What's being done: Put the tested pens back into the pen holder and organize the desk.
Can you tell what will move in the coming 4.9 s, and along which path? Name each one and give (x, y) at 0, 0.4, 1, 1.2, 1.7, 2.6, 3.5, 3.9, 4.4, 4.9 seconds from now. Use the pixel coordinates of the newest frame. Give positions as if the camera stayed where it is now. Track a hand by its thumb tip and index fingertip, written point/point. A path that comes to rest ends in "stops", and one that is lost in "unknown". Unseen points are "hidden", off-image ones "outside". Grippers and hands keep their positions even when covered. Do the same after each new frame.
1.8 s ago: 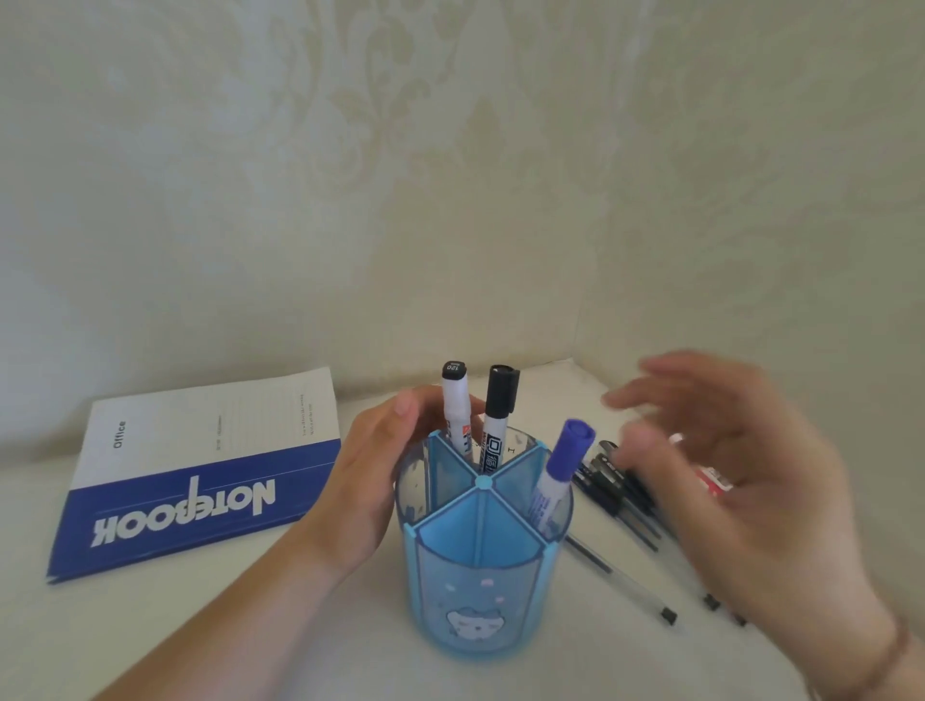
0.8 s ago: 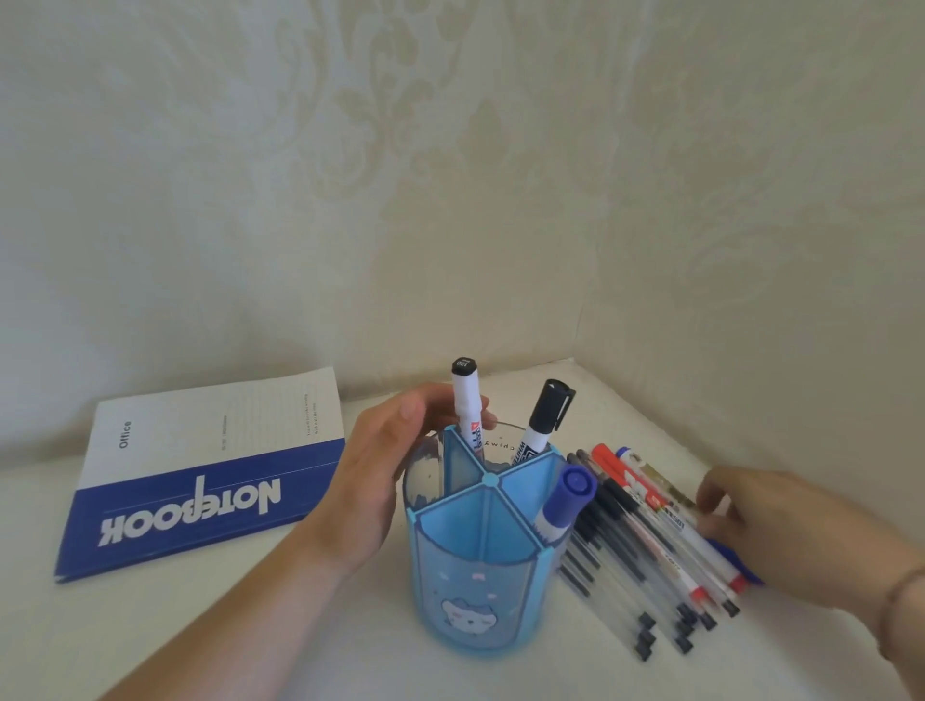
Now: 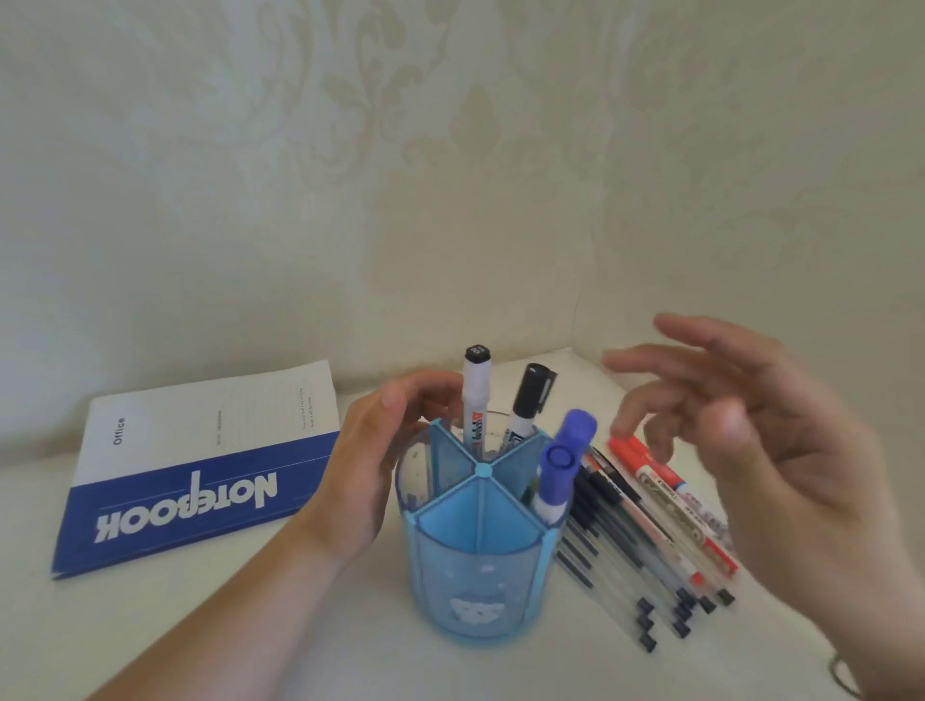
red marker with long red barrel: (694, 509) (705, 523) (710, 356) (499, 423) stops
red-capped whiteboard marker: (673, 506) (673, 506) (673, 506) (673, 506) (682, 470) (459, 398) stops
red-capped white marker: (653, 532) (653, 532) (653, 532) (653, 532) (653, 532) (634, 517) (656, 377) (477, 393) stops
black gel pen: hidden hidden hidden hidden (650, 518) (650, 518) (650, 518) (650, 518) (711, 370) (545, 434)
left hand: (406, 373)/(476, 379) (448, 384)/(489, 413) (425, 376)/(498, 378) (425, 374)/(496, 382) (419, 379)/(489, 396) (407, 383)/(479, 390) (440, 396)/(477, 366) (401, 387)/(482, 372) (375, 371)/(477, 365) (372, 369)/(478, 370)
right hand: (702, 387)/(663, 321) (649, 469)/(635, 426) (718, 355)/(815, 240) (623, 415)/(641, 342) (660, 415)/(640, 358) (608, 492)/(587, 472) (629, 401)/(757, 274) (622, 446)/(609, 421) (737, 353)/(738, 306) (576, 485)/(573, 460)

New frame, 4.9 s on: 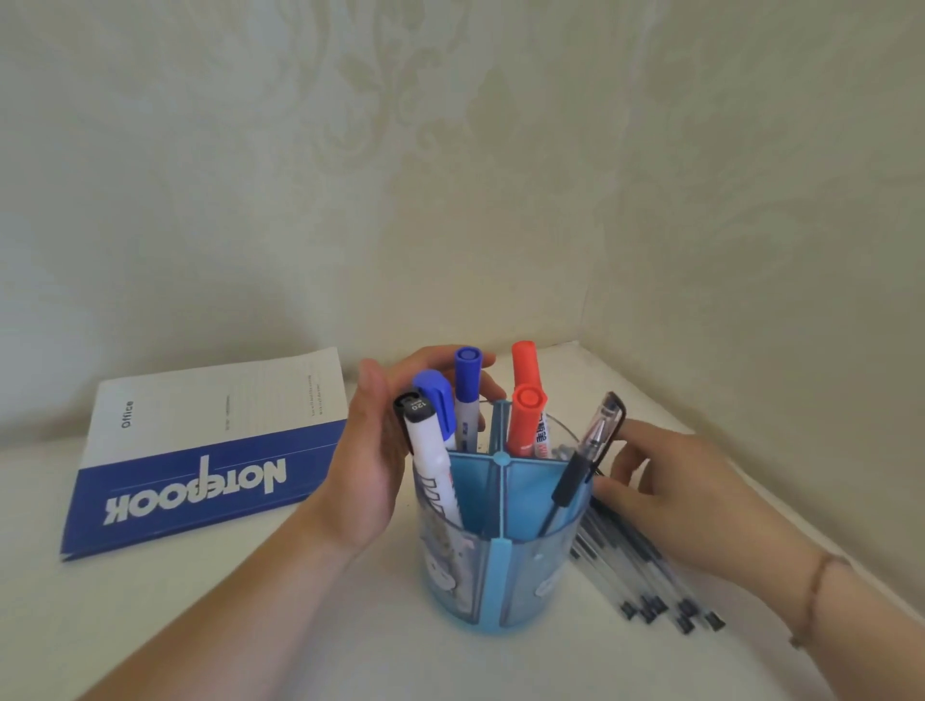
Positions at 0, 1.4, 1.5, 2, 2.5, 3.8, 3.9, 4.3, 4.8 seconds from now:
black gel pen: (653, 556) (572, 421) (572, 421) (572, 421) (572, 421) hidden hidden hidden hidden
black gel pen: (636, 546) (654, 547) (658, 541) (576, 444) (536, 427) hidden hidden hidden hidden
black gel pen: hidden (678, 554) (678, 554) (678, 554) (656, 497) (579, 437) (579, 437) hidden hidden
black gel pen: hidden (618, 546) (618, 546) (618, 546) (618, 546) (765, 334) (730, 350) (585, 441) (583, 433)
black gel pen: hidden (637, 566) (637, 566) (637, 566) (637, 566) (637, 566) (637, 566) (637, 566) (660, 529)
left hand: (394, 353)/(495, 358) (390, 344)/(482, 353) (392, 344)/(484, 354) (396, 346)/(481, 353) (397, 350)/(480, 356) stops
right hand: (586, 477)/(584, 452) (591, 482)/(595, 473) (605, 474)/(617, 478) (601, 415)/(603, 366) (616, 440)/(596, 369) (747, 348)/(836, 245) (683, 387)/(823, 254) (604, 440)/(607, 365) (633, 469)/(600, 377)

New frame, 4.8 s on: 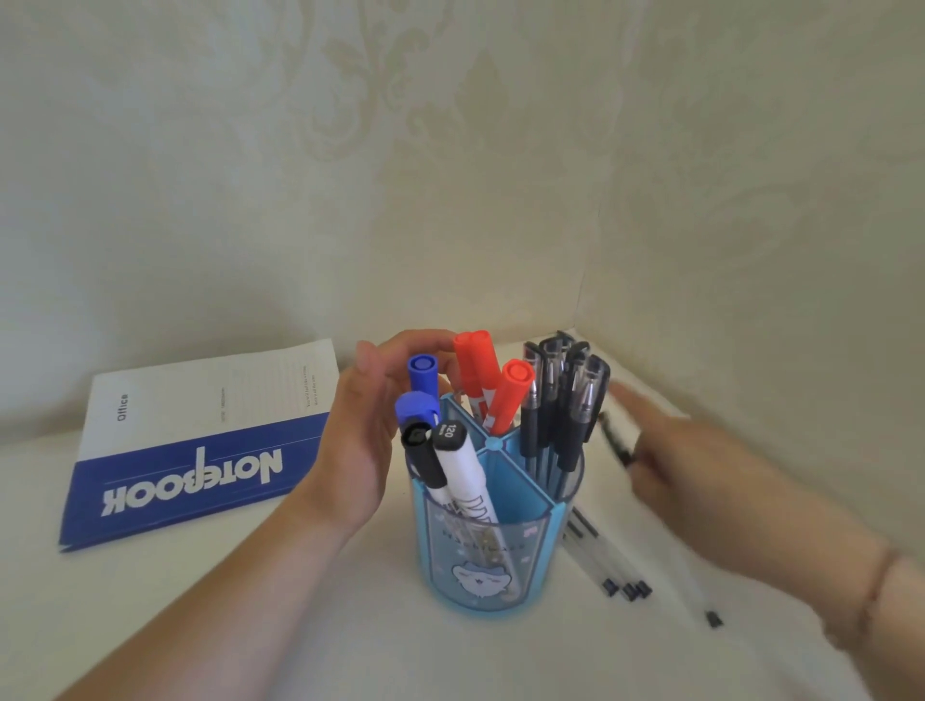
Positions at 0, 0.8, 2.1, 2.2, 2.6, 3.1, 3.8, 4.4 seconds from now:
black gel pen: (655, 513) (572, 421) hidden hidden hidden hidden hidden hidden
black gel pen: (603, 545) (601, 542) (586, 414) (586, 414) (586, 414) hidden hidden hidden
black gel pen: (594, 551) (594, 551) (594, 551) (624, 550) (749, 319) (572, 428) stops
black gel pen: (582, 555) (582, 555) (582, 555) (582, 555) (582, 555) (582, 555) (753, 317) (494, 411)
right hand: (627, 454)/(594, 363) (552, 479)/(544, 453) (579, 447)/(571, 443) (554, 513)/(552, 511) (760, 309)/(770, 261) (565, 452)/(546, 432) (732, 321)/(733, 257) (533, 465)/(537, 326)

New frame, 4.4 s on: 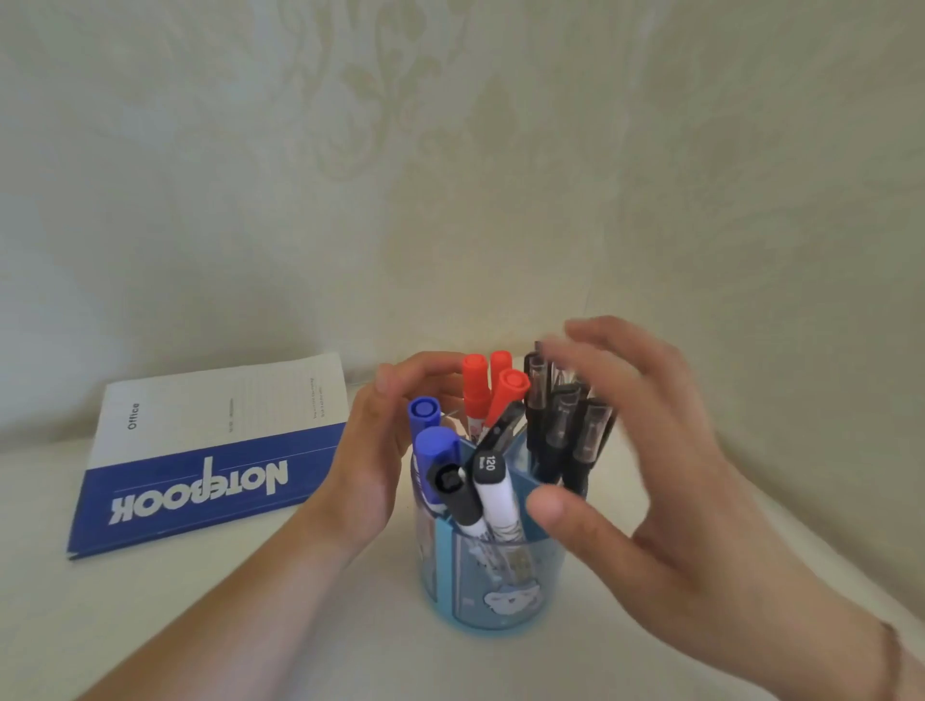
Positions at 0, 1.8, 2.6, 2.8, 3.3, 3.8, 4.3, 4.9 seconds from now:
blue pen holder: (496, 526) (504, 545) (539, 499) (569, 509) (608, 354) (587, 340) stops
blue and white notebook: (217, 449) (217, 449) (217, 449) (217, 449) (217, 449) (217, 449) (351, 470) (467, 401)
black gel pen: (500, 431) (583, 450) hidden hidden hidden hidden hidden hidden
left hand: (401, 354)/(485, 361) (535, 417)/(496, 476) (517, 497)/(508, 391) (532, 540)/(524, 416) (589, 365)/(560, 321) (390, 425)/(390, 393) (321, 537)/(342, 498) (466, 459)/(483, 413)
right hand: (538, 485)/(543, 348) (556, 467)/(563, 359) (532, 548)/(550, 405) (569, 552)/(570, 402) (582, 462)/(593, 405) (481, 547)/(468, 444) (409, 518)/(403, 471) (546, 423)/(538, 383)

